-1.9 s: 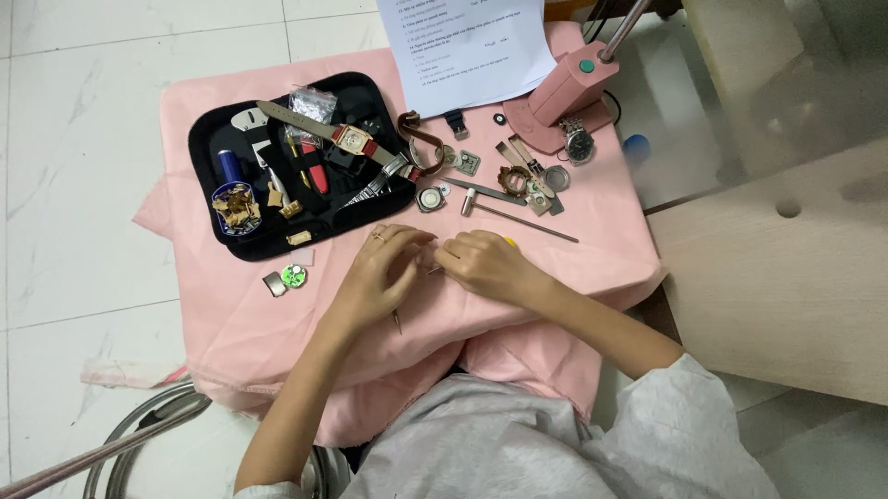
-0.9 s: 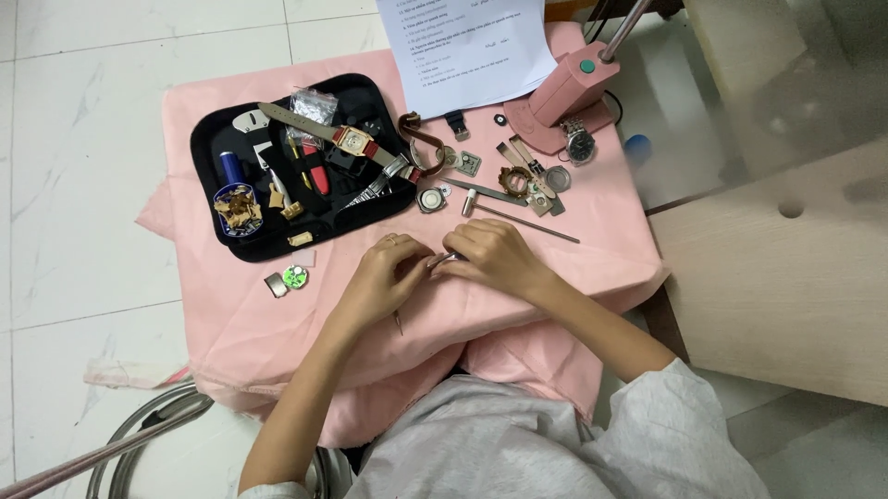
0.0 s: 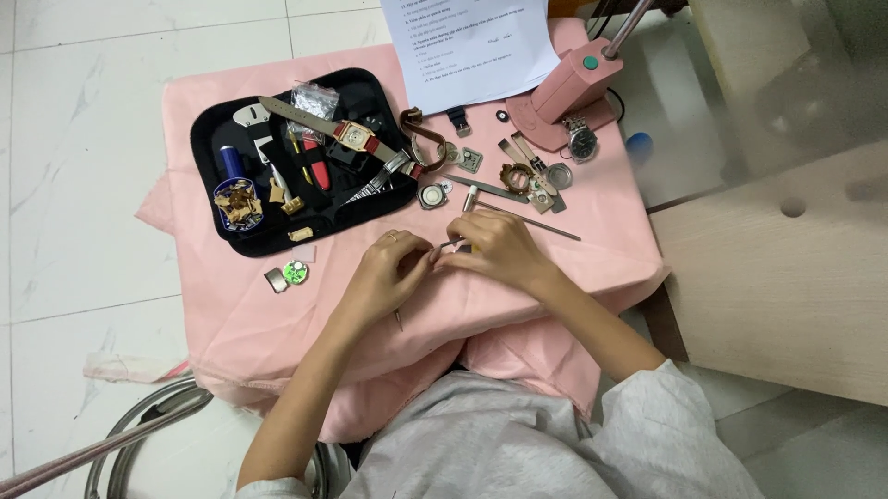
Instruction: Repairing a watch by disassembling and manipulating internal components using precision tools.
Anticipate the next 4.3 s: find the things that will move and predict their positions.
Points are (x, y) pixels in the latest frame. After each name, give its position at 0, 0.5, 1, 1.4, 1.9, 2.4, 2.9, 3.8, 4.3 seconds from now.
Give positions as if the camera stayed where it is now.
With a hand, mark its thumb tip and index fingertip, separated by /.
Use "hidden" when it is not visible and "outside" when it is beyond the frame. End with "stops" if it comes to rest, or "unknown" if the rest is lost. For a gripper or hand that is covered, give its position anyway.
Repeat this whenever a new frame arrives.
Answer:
silver precision screwdriver: (455, 244) (493, 239) (463, 258) (460, 258) (449, 257) (446, 254) (445, 250) (441, 258) (436, 262)
left hand: (427, 262)/(431, 254) (428, 255)/(430, 253) (428, 257)/(429, 254) (428, 260)/(428, 256) (427, 262)/(428, 256) (429, 261)/(428, 256) (424, 264)/(430, 255) (420, 278)/(433, 264) (420, 279)/(428, 268)
right hand: (440, 259)/(454, 238) (471, 250)/(474, 242) (455, 257)/(449, 256) (453, 260)/(447, 260) (441, 262)/(439, 259) (440, 258)/(435, 258) (440, 253)/(433, 253) (434, 258)/(429, 259) (431, 263)/(427, 262)

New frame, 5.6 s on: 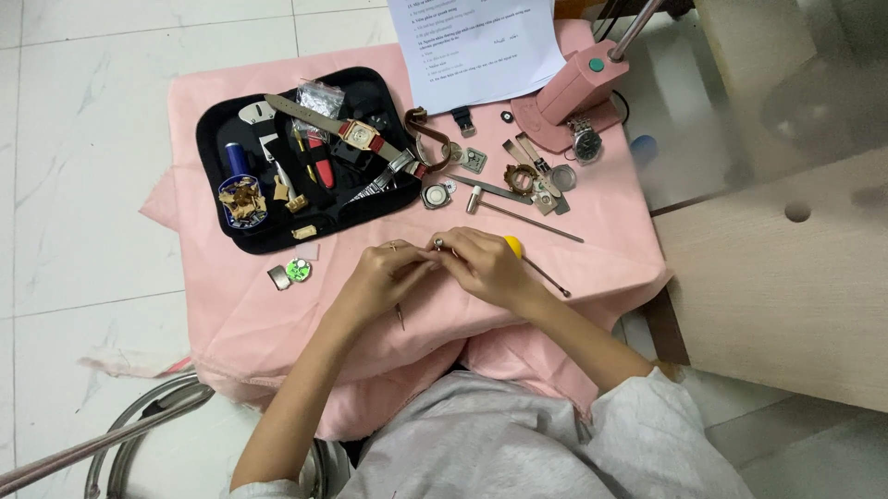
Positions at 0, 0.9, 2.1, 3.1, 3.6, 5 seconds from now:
silver precision screwdriver: (440, 245) (478, 238) (471, 188) (466, 194) (463, 197) (462, 203)
left hand: (427, 268)/(430, 262) (441, 262)/(446, 254) (444, 183)/(449, 184) (440, 194)/(440, 191) (436, 199)/(447, 185) (430, 204)/(446, 194)
right hand: (435, 255)/(429, 240) (469, 237)/(468, 237) (438, 192)/(441, 173) (439, 200)/(437, 188) (443, 199)/(442, 182) (443, 194)/(436, 146)

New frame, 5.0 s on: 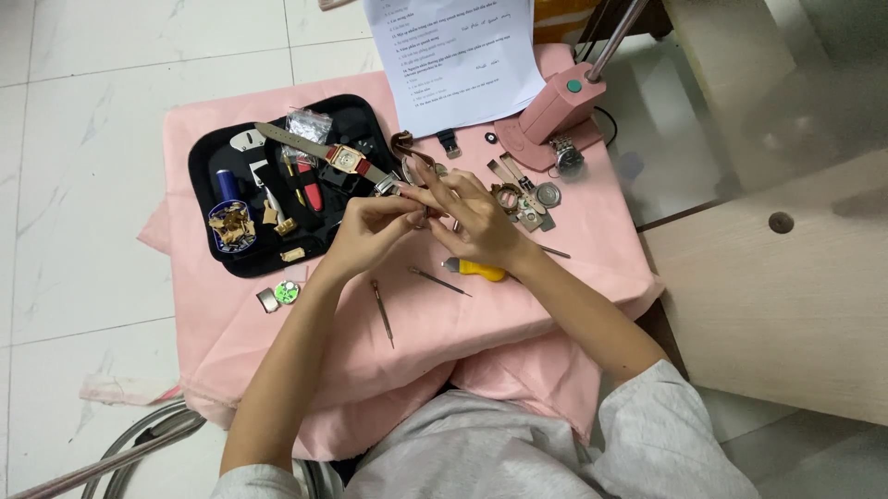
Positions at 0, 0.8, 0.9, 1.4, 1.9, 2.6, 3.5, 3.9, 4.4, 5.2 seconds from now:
thin dark pin tool: (440, 281) (440, 281) (440, 281) (440, 281) (440, 281) (440, 281) (440, 281) (440, 281) (422, 268) (419, 253)
tiny metal watch part: (423, 213) (422, 215) (422, 215) (425, 215) (426, 216) (423, 215) (419, 211) (406, 221) (404, 253) (408, 255)
left hand: (415, 219)/(430, 210) (409, 216)/(431, 216) (410, 214)/(432, 215) (413, 218)/(435, 215) (413, 218)/(435, 216) (412, 217)/(428, 221) (414, 206)/(424, 204) (400, 224)/(408, 214) (397, 256)/(395, 256) (406, 258)/(400, 257)
right hand: (426, 210)/(415, 164) (424, 216)/(424, 163) (424, 216)/(423, 164) (427, 219)/(424, 166) (424, 220)/(417, 170) (422, 222)/(408, 197) (432, 212)/(419, 199) (420, 225)/(405, 171) (431, 277)/(428, 256) (427, 249)/(422, 236)

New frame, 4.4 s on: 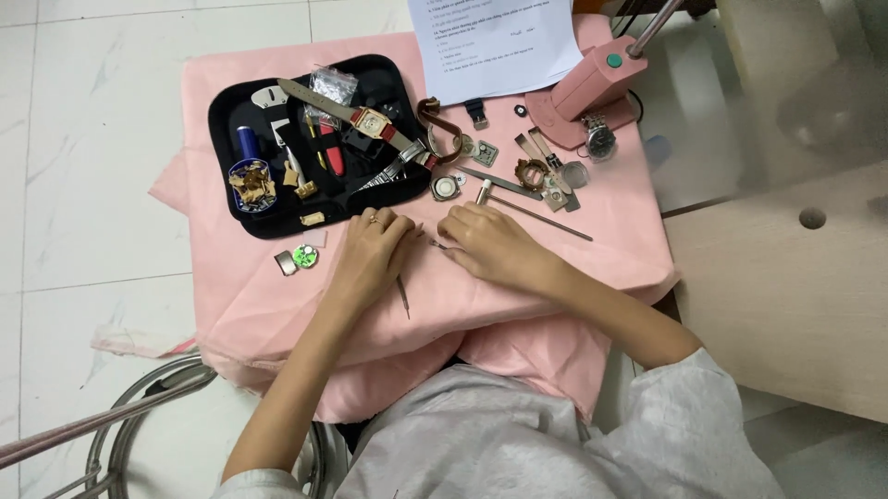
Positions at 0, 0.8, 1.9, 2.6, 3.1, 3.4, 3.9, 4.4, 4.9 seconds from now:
left hand: (414, 232)/(412, 231) (422, 234)/(416, 233) (421, 235)/(418, 235) (420, 236)/(419, 234) (420, 236)/(415, 237) (423, 236)/(418, 237) (421, 238)/(418, 235) (419, 240)/(415, 236) (417, 252)/(424, 221)
right hand: (447, 255)/(445, 233) (447, 227)/(443, 213) (443, 229)/(434, 224) (441, 231)/(434, 226) (433, 231)/(424, 226) (436, 232)/(431, 228) (431, 232)/(420, 227) (424, 230)/(406, 217) (428, 228)/(408, 214)

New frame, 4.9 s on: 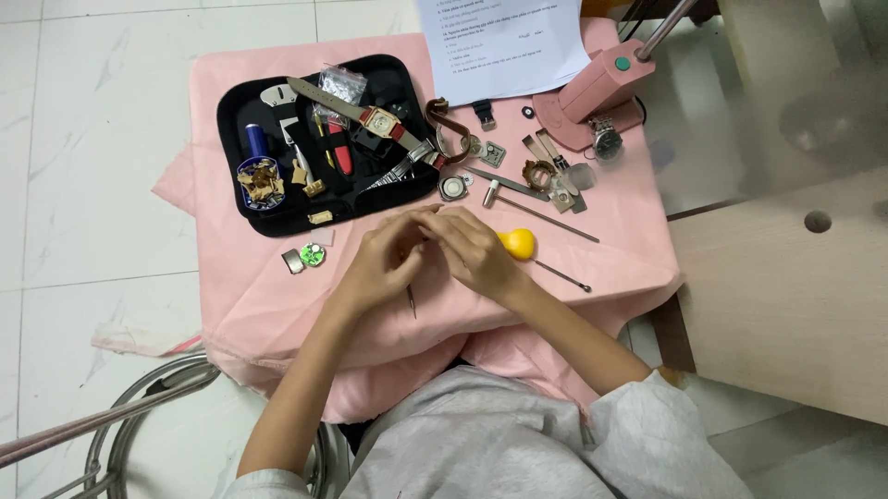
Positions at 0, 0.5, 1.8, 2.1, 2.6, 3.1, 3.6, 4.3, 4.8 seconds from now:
small watchmaker's hammer: (538, 215) (538, 215) (490, 228) (491, 232) (492, 241) (496, 241) stops
left hand: (420, 251)/(427, 220) (422, 243)/(423, 245) (433, 240)/(438, 236) stops
right hand: (432, 227)/(413, 212) (422, 231)/(404, 215) (516, 226)/(513, 228) (520, 233)/(513, 235) (526, 242)/(519, 240) (525, 245)/(520, 245) (526, 248)/(522, 248) stops

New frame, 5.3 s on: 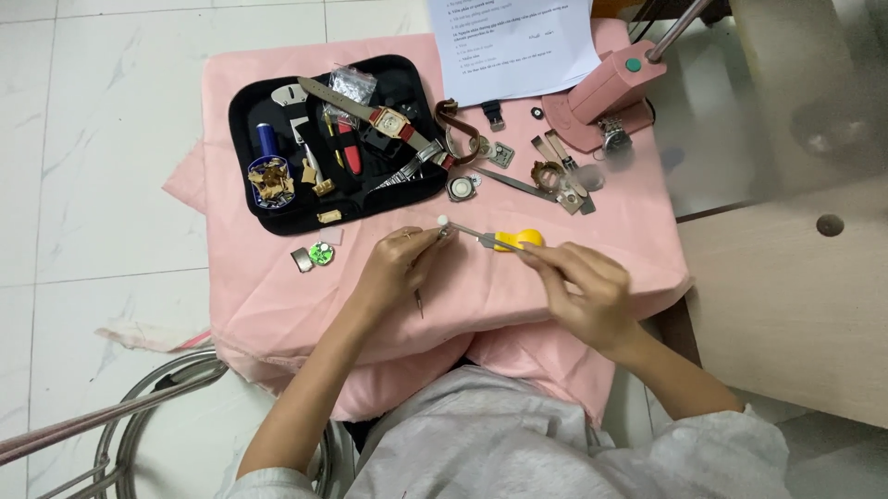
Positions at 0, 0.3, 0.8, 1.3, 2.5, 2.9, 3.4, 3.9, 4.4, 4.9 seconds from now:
small watchmaker's hammer: (504, 245) (514, 248) (514, 216) (512, 204) hidden hidden hidden hidden hidden hidden
silver precision screwdriver: (444, 231) (439, 236) (436, 231) (420, 225) (460, 169) (484, 174) hidden hidden hidden hidden
tiny metal watch part: hidden (450, 233) (451, 231) (446, 222) (438, 162) (448, 165) (450, 163) (448, 163) (445, 163) (454, 170)
left hand: (440, 242)/(447, 238) (436, 244)/(443, 237) (436, 243)/(440, 232) (432, 237)/(436, 227) (432, 164)/(445, 170) (443, 170)/(456, 164) (442, 171)/(450, 164) (438, 171)/(444, 168) (434, 163)/(452, 155) (450, 176)/(450, 166)
right hand: (530, 254)/(524, 250) (531, 253)/(525, 247) (529, 219)/(527, 220) (520, 216)/(524, 204) (446, 174)/(449, 159) (452, 171)/(457, 162) (452, 170)/(455, 167) (449, 169)/(450, 166) (450, 166)/(456, 145) (451, 172)/(447, 162)

